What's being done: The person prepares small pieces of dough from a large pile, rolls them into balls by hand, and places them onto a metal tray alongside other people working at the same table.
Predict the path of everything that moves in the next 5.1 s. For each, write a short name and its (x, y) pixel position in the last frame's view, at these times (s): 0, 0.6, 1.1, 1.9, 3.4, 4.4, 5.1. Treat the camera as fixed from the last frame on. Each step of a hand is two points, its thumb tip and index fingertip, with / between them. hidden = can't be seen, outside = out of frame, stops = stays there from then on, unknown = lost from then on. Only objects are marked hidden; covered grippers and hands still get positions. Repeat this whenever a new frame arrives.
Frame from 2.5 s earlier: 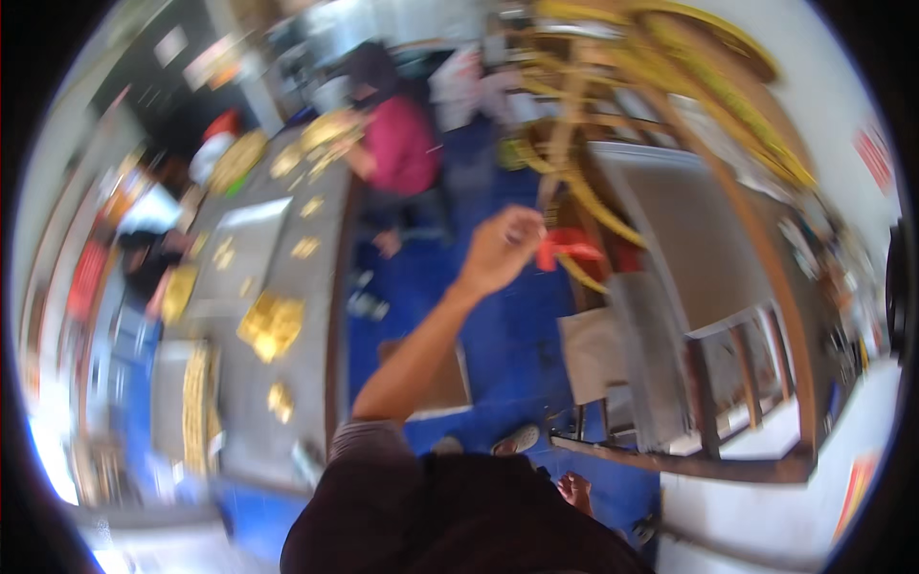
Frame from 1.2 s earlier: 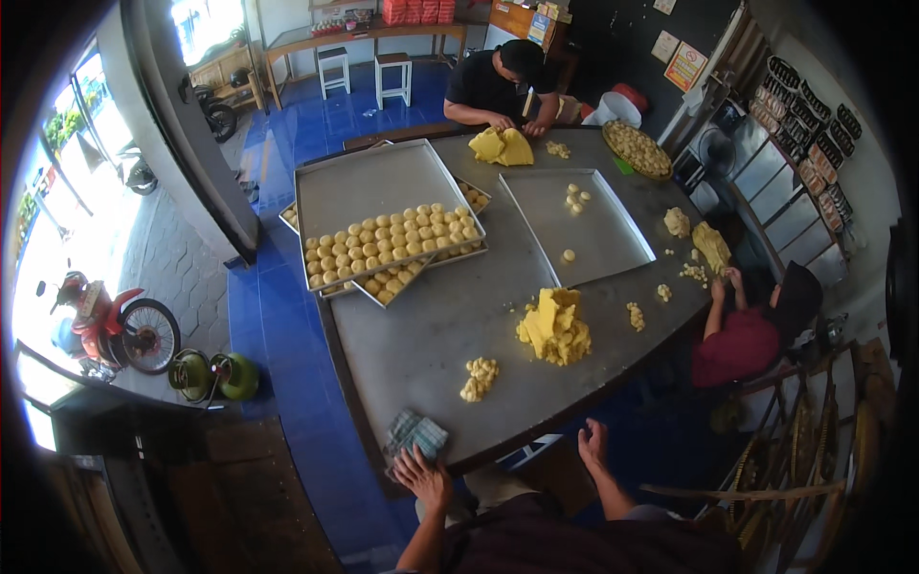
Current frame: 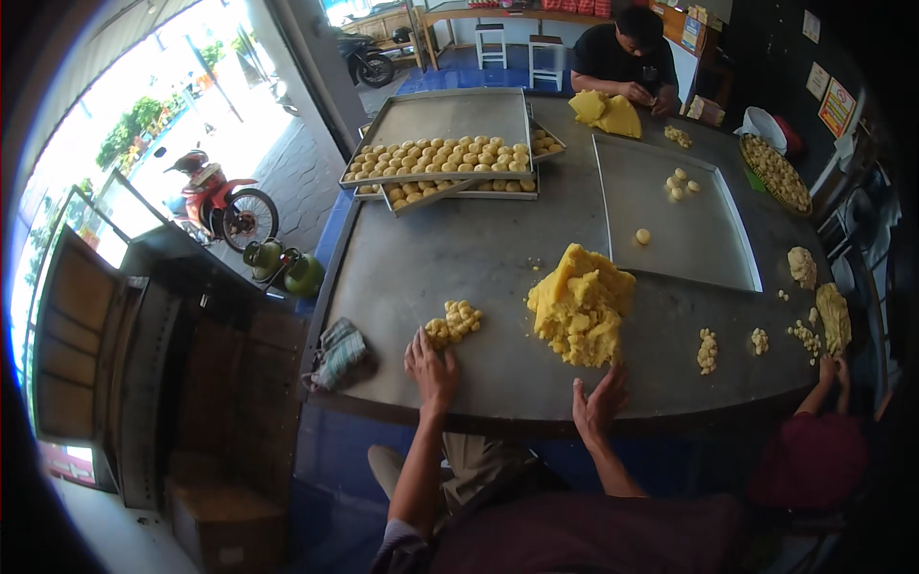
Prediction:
small dough piece: hidden hidden hidden hidden hidden (473, 353) (466, 373)
left hand: (446, 350)/(426, 333) (441, 337)/(428, 332) (424, 347)/(420, 337) (413, 338)/(412, 336) (417, 351)/(417, 339) (505, 348)/(498, 323) (486, 374)/(479, 365)
right hand: (579, 382)/(619, 362) (578, 359)/(617, 336) (594, 354)/(621, 334) (594, 342)/(599, 344) (596, 368)/(605, 357) (608, 385)/(611, 372) (619, 409)/(620, 387)

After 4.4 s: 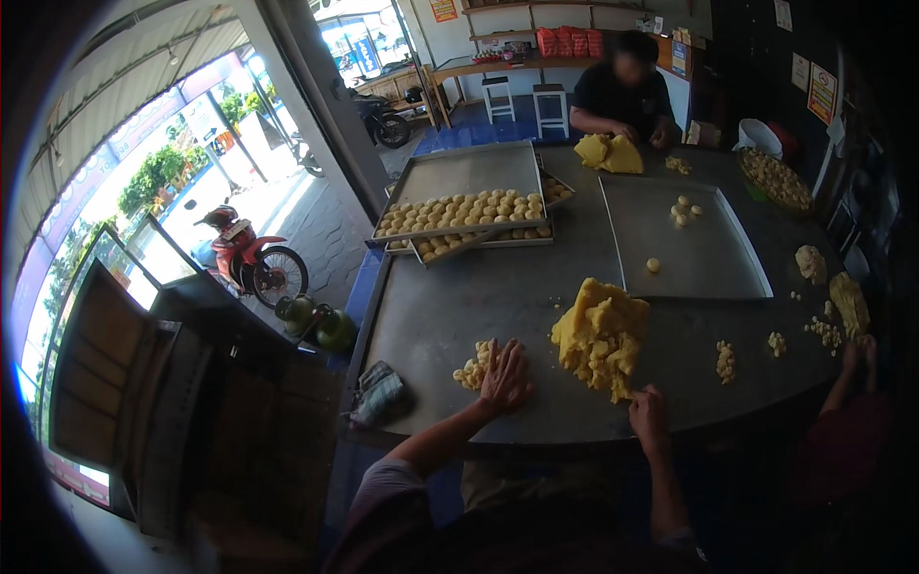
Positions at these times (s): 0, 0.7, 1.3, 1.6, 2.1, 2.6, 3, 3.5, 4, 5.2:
small dough piece: (503, 387) (497, 407) (571, 396) (561, 398) (549, 406) (557, 409) (527, 406) (525, 404) (525, 406) hidden
left hand: (533, 380)/(525, 358) (516, 406)/(509, 398) (563, 389)/(563, 384) (557, 399)/(556, 398) (556, 413)/(553, 400) (568, 419)/(564, 407) (536, 392)/(548, 399) (541, 407)/(541, 398) (527, 360)/(519, 365) (489, 362)/(479, 352)
right hand: (633, 406)/(635, 393) (646, 426)/(645, 405) (574, 403)/(577, 384) (565, 405)/(562, 389) (554, 411)/(550, 401) (555, 412)/(553, 396) (620, 384)/(633, 356) (614, 405)/(619, 391) (617, 395)/(622, 389) (609, 401)/(618, 376)

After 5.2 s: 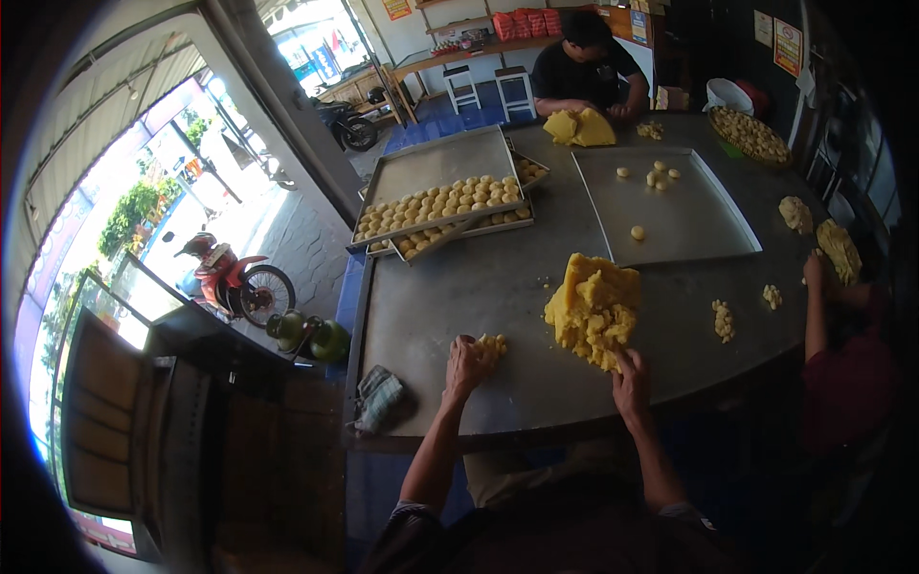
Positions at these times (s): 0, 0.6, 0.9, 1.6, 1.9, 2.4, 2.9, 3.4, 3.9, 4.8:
small dough piece: hidden hidden hidden hidden hidden (499, 374) (539, 387) (547, 394) (559, 400) (522, 391)
small lump of yellow filling: hidden hidden hidden hidden hidden (635, 371) (618, 372) (555, 391) hidden hidden
left hand: (487, 350)/(476, 341) (468, 314)/(471, 316) (451, 351)/(449, 345) (537, 354)/(530, 347) (549, 356)/(543, 344) (529, 366)/(523, 355) (535, 377)/(533, 372) (559, 394)/(555, 389) (572, 401)/(569, 389) (550, 386)/(546, 379)
right hand: (612, 374)/(618, 348) (617, 370)/(614, 355) (625, 374)/(625, 353) (628, 375)/(626, 358) (634, 373)/(628, 363) (640, 396)/(637, 373) (619, 380)/(619, 360) (560, 397)/(557, 378) (561, 397)/(559, 374) (615, 378)/(622, 353)

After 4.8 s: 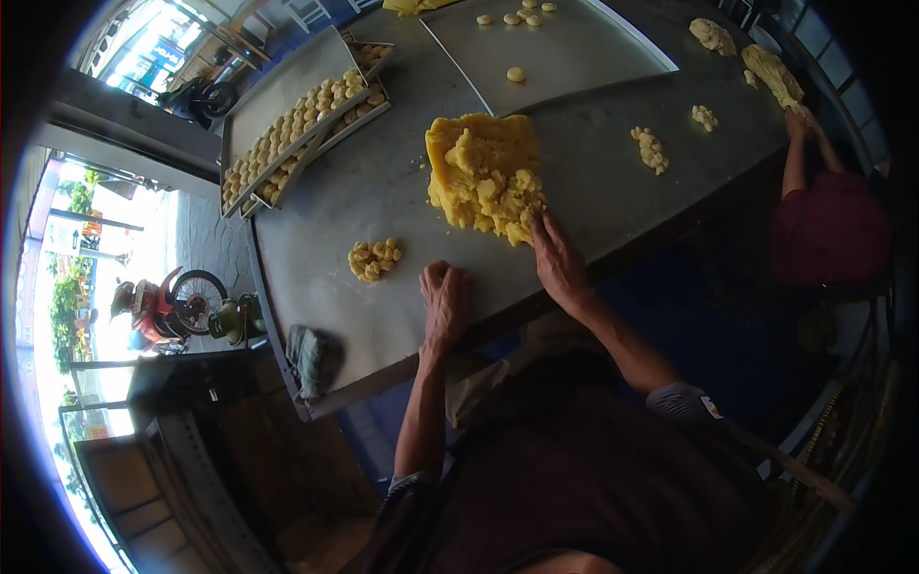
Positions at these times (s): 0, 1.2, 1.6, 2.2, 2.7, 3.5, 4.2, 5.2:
small dough piece: (447, 284) (469, 50) (492, 39) stops
small dough piece: hidden hidden hidden (334, 289) (364, 289) (415, 289) (427, 288) (431, 288)
left hand: (465, 277)/(458, 270) (403, 204)/(388, 181) (379, 272)/(361, 272) (330, 279)/(331, 276) (448, 284)/(431, 276) (433, 274)/(422, 265) (421, 286)/(422, 279) (431, 285)/(429, 282)
right hand: (538, 243)/(537, 213) (540, 235)/(536, 210) (566, 224)/(557, 201) (554, 230)/(549, 205) (564, 232)/(559, 207) (569, 258)/(560, 235) (552, 264)/(533, 244) (550, 268)/(536, 250)

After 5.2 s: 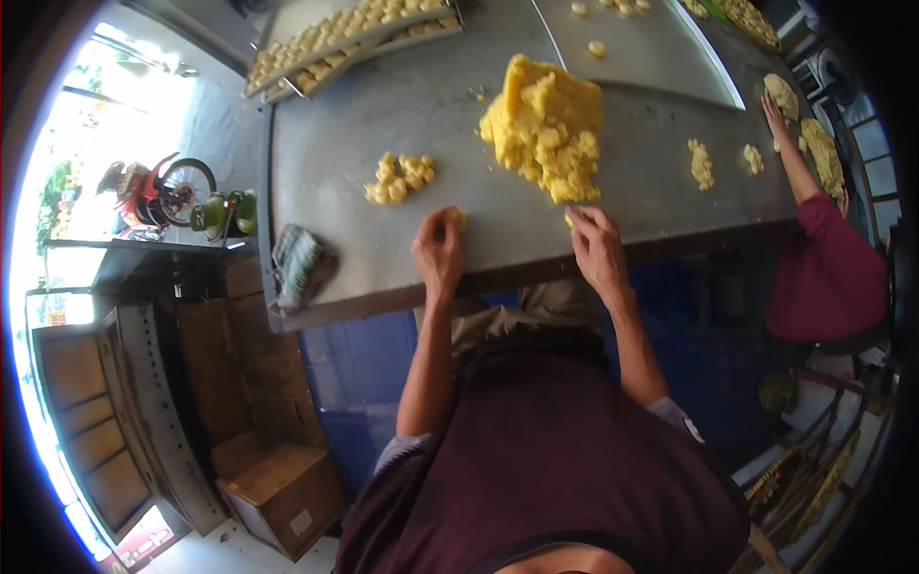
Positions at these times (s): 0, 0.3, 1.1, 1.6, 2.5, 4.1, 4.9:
small dough piece: (454, 218) (456, 214) (503, 234) (510, 225) (505, 213) (490, 228) hidden
small lump of yellow filling: (570, 218) (569, 215) (504, 234) hidden hidden hidden hidden
left hand: (455, 215)/(453, 211) (457, 213)/(453, 209) (512, 234)/(506, 225) (517, 236)/(509, 223) (528, 217)/(506, 204) (501, 216)/(493, 208) (477, 227)/(475, 215)
right hand: (579, 236)/(572, 214) (564, 232)/(563, 212) (514, 242)/(503, 225) (508, 236)/(502, 211) (601, 182)/(603, 168) (585, 207)/(584, 192) (575, 218)/(574, 209)

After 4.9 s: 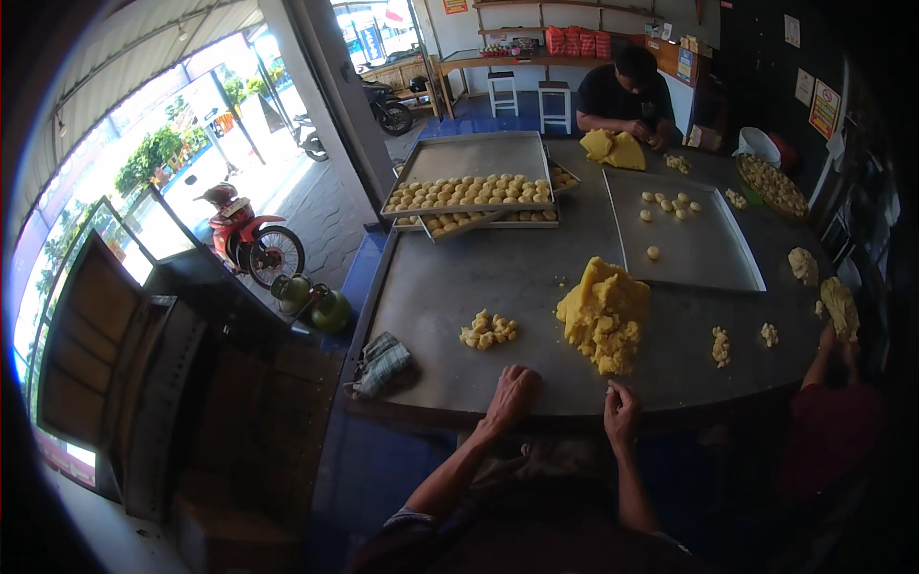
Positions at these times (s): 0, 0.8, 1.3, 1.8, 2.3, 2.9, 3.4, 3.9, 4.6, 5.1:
small dough piece: hidden (510, 387) (639, 205) hidden hidden hidden hidden hidden hidden hidden
small dough piece: hidden hidden hidden (462, 349) (472, 331) hidden hidden hidden (512, 384) (573, 376)
left hand: (534, 386)/(534, 377) (516, 368)/(511, 358) (525, 316)/(523, 292) (471, 354)/(460, 341) (475, 329)/(476, 326) (506, 362)/(507, 354) (555, 363)/(545, 352) (548, 361)/(543, 343) (535, 386)/(526, 374) (573, 375)/(573, 370)
right hand: (611, 390)/(610, 384) (600, 382)/(623, 362) (599, 369)/(618, 347) (620, 372)/(630, 350) (623, 369)/(638, 351) (653, 369)/(660, 346) (632, 382)/(635, 368) (634, 392)/(636, 370) (636, 401)/(639, 377) (581, 382)/(580, 370)

